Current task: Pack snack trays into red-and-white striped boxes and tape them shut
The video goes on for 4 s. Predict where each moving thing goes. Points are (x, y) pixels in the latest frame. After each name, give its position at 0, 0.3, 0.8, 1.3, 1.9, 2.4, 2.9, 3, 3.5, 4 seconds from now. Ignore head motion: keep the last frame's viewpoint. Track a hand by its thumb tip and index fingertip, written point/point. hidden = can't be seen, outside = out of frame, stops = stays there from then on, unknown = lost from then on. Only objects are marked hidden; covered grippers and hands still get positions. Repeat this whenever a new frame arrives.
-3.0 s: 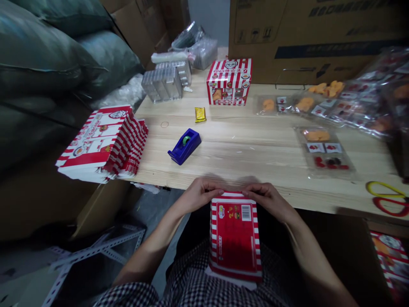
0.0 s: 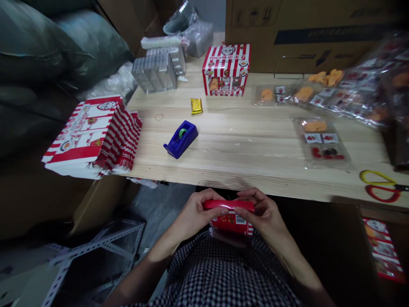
red-and-white striped box: (230, 221) (230, 212) (224, 215) (223, 216) (229, 207) (229, 210) (223, 199) (226, 197) (206, 216) (204, 212)
left hand: (228, 208)/(227, 205) (219, 195)/(221, 185) (215, 193)/(219, 170) (212, 188)/(215, 176) (181, 156)/(177, 145) (172, 140)/(169, 144) (167, 152)/(165, 156) (163, 152)/(162, 156) (193, 200)/(188, 184) (196, 192)/(183, 176)
right hand: (235, 207)/(238, 196) (247, 196)/(244, 188) (247, 190)/(240, 179) (244, 189)/(236, 180) (248, 185)/(245, 179) (251, 187)/(247, 180) (253, 179)/(252, 171) (257, 180)/(256, 172) (229, 208)/(216, 202) (223, 209)/(207, 202)

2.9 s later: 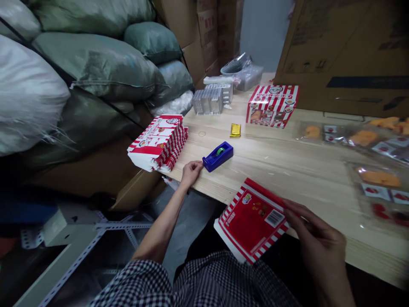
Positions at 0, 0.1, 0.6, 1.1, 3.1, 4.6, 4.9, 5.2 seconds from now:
red-and-white striped box: (253, 222) (258, 219) (239, 228) (236, 226) (273, 186) (274, 185) (261, 187) (260, 188)
clear wrapped snack tray: (385, 195) (385, 195) (385, 195) (385, 195) (369, 194) (220, 210) (181, 193) (197, 189)
left hand: (204, 164)/(201, 168) (202, 164)/(200, 167) (229, 211)/(225, 196) (228, 206)/(216, 188) (252, 184)/(254, 188) (206, 216)/(204, 202) (177, 196)/(170, 189) (192, 193)/(184, 185)
right hand: (287, 213)/(287, 205) (293, 215)/(293, 206) (258, 233)/(248, 221) (250, 232)/(238, 218) (372, 201)/(407, 205) (254, 228)/(249, 194) (270, 208)/(249, 168) (261, 208)/(247, 169)

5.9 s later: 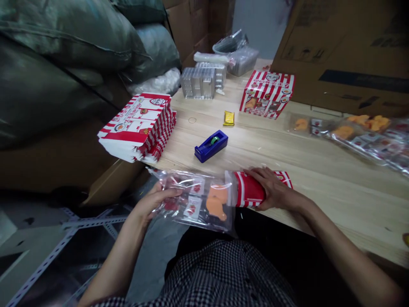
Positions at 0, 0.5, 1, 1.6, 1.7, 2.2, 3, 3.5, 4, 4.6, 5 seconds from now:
red-and-white striped box: (259, 188) (263, 192) (264, 199) (256, 196) (256, 195) (258, 197) (259, 196) (259, 194) (268, 178) (253, 229) (250, 234)
clear wrapped snack tray: (195, 199) (206, 189) (209, 192) (192, 179) (196, 183) (206, 186) (220, 186) (227, 188) hidden hidden hidden
left hand: (182, 190)/(181, 178) (192, 182)/(193, 171) (200, 184)/(198, 172) (184, 181)/(175, 168) (187, 184)/(179, 171) (199, 184)/(207, 168) (205, 182)/(207, 174) (234, 188)/(243, 189) (248, 178)/(243, 150) (237, 205)/(236, 187) (237, 210)/(250, 203)
right hand: (255, 206)/(244, 172) (265, 213)/(249, 174) (260, 219)/(247, 183) (251, 212)/(247, 177) (249, 210)/(247, 176) (249, 213)/(244, 178) (249, 212)/(246, 177) (247, 209)/(246, 174) (249, 189)/(281, 157) (275, 217)/(277, 199) (264, 218)/(257, 216)

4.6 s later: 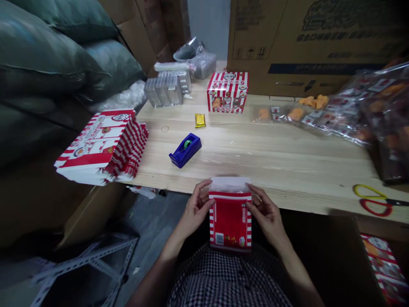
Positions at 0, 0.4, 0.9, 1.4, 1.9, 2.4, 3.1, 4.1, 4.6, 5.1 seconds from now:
red-and-white striped box: (230, 219) (227, 224) stops
left hand: (215, 201)/(212, 184) (216, 206)/(225, 195) (208, 202)/(209, 188) (212, 199)/(216, 204) (210, 199)/(212, 206) (214, 198)/(216, 206) (216, 205)/(220, 199) (219, 204)/(226, 199) (221, 194)/(226, 193) (218, 203)/(223, 200)
right hand: (249, 203)/(249, 185) (240, 206)/(234, 206) (241, 205)/(241, 211) (238, 206)/(235, 202) (243, 204)/(241, 194) (245, 199)/(244, 204) (245, 207)/(240, 204) (242, 204)/(239, 203) (240, 195)/(238, 197) (242, 203)/(235, 202)

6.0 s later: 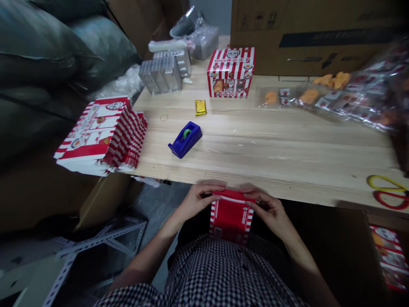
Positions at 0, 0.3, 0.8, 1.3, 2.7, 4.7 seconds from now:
red-and-white striped box: (231, 217) (230, 215) (232, 211) (231, 210) (223, 203) outside
left hand: (221, 198)/(225, 190) (218, 199)/(218, 191) (196, 173)/(196, 162) (180, 142)/(176, 147) (214, 197)/(196, 175) (275, 228)/(304, 229)
right hand: (248, 202)/(245, 198) (240, 202)/(236, 196) (246, 198)/(243, 194) (248, 200)/(244, 194) (234, 212)/(224, 205) outside

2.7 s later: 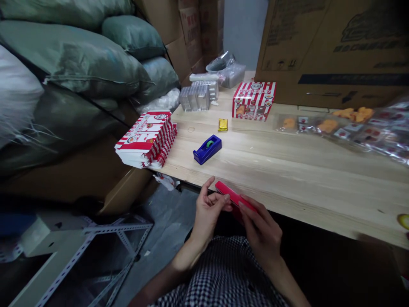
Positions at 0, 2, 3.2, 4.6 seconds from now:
red-and-white striped box: (236, 203) outside hidden hidden
left hand: (230, 195)/(215, 178) (283, 232)/(310, 233) (193, 164)/(221, 157) (146, 143)/(148, 146)

